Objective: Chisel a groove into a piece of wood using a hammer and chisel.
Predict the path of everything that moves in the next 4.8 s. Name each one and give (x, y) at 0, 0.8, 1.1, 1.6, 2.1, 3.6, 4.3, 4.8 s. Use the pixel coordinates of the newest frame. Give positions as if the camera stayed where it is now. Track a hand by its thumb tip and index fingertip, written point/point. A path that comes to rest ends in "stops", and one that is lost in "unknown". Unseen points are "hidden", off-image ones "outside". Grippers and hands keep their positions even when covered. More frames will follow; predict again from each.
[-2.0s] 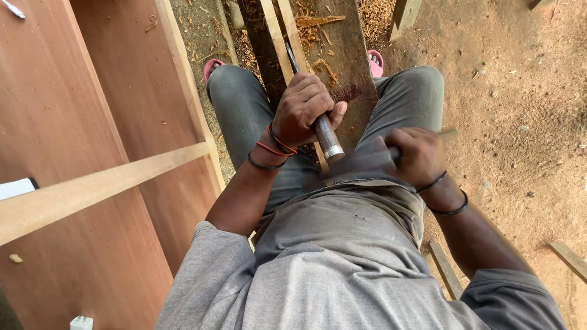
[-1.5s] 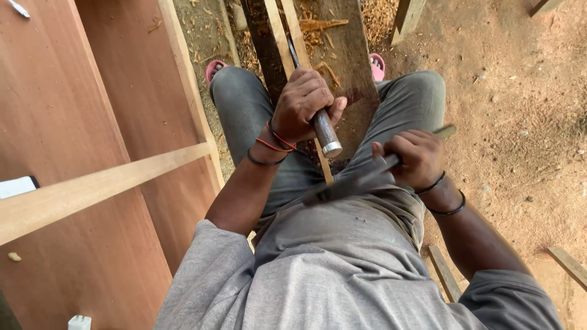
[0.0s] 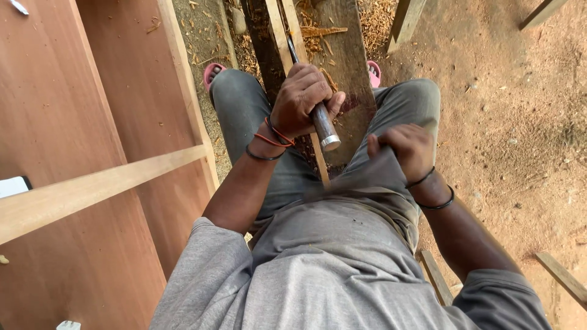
wood-handled chisel: (312, 96) (307, 87) (305, 82) (304, 78) (303, 75) (300, 67) (295, 49) (296, 39)
claw hammer: (378, 163) (368, 140) (366, 135) (375, 158) (364, 129) (357, 125) (355, 132) (351, 104)
left hand: (343, 93)/(324, 99) (338, 83)/(320, 90) (337, 79)/(319, 86) (334, 74)/(316, 81) (336, 71)/(316, 79) (328, 72)/(313, 78) (326, 45)/(308, 51) (326, 36)/(307, 45)
right hand: (371, 137)/(385, 146) (366, 133)/(376, 133) (371, 132)/(380, 131) (369, 130)/(379, 136) (369, 123)/(372, 120) (361, 121)/(374, 123) (352, 122)/(365, 120) (352, 108)/(363, 102)

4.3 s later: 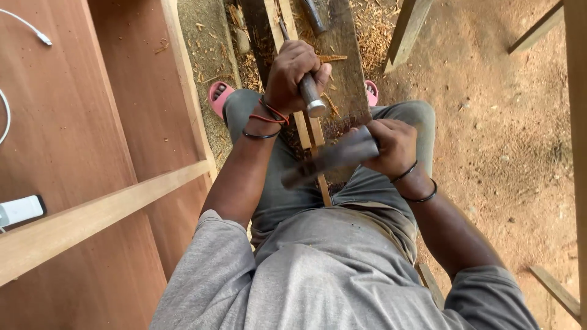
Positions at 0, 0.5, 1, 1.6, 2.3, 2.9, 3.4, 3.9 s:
wood-handled chisel: (300, 70) (301, 61) (301, 56) (299, 51) (262, 7) (316, 155) (321, 161) (323, 153)
claw hammer: (356, 147) (352, 121) (354, 129) (349, 116) (398, 160) (409, 178) (415, 189) (393, 210)
left hand: (329, 67)/(312, 72) (329, 58)/(311, 66) (329, 51)/(311, 59) (325, 52)/(311, 62) (284, 0)/outside (335, 182)/(339, 176) (343, 179)/(343, 173) (357, 178)/(333, 166)
right hand: (353, 138)/(365, 136) (353, 124)/(363, 119) (357, 128)/(359, 116) (352, 119)/(357, 109) (394, 168)/(406, 163) (397, 190)/(408, 198) (401, 195)/(411, 196) (378, 200)/(405, 203)

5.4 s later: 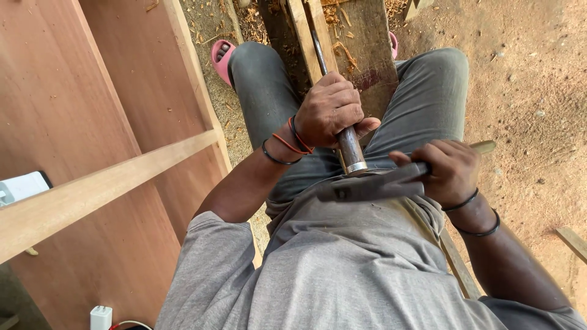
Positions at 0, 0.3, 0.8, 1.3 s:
wood-handled chisel: (336, 106) (335, 101) (334, 100) (333, 92)
claw hammer: (408, 173) (406, 167) (406, 191) (404, 155)
left hand: (380, 126)/(354, 120) (381, 123)/(353, 116) (380, 117)/(353, 112) (379, 112)/(351, 107)
right hand: (391, 157)/(421, 164) (391, 152)/(415, 160) (390, 156)/(418, 167) (393, 139)/(414, 151)

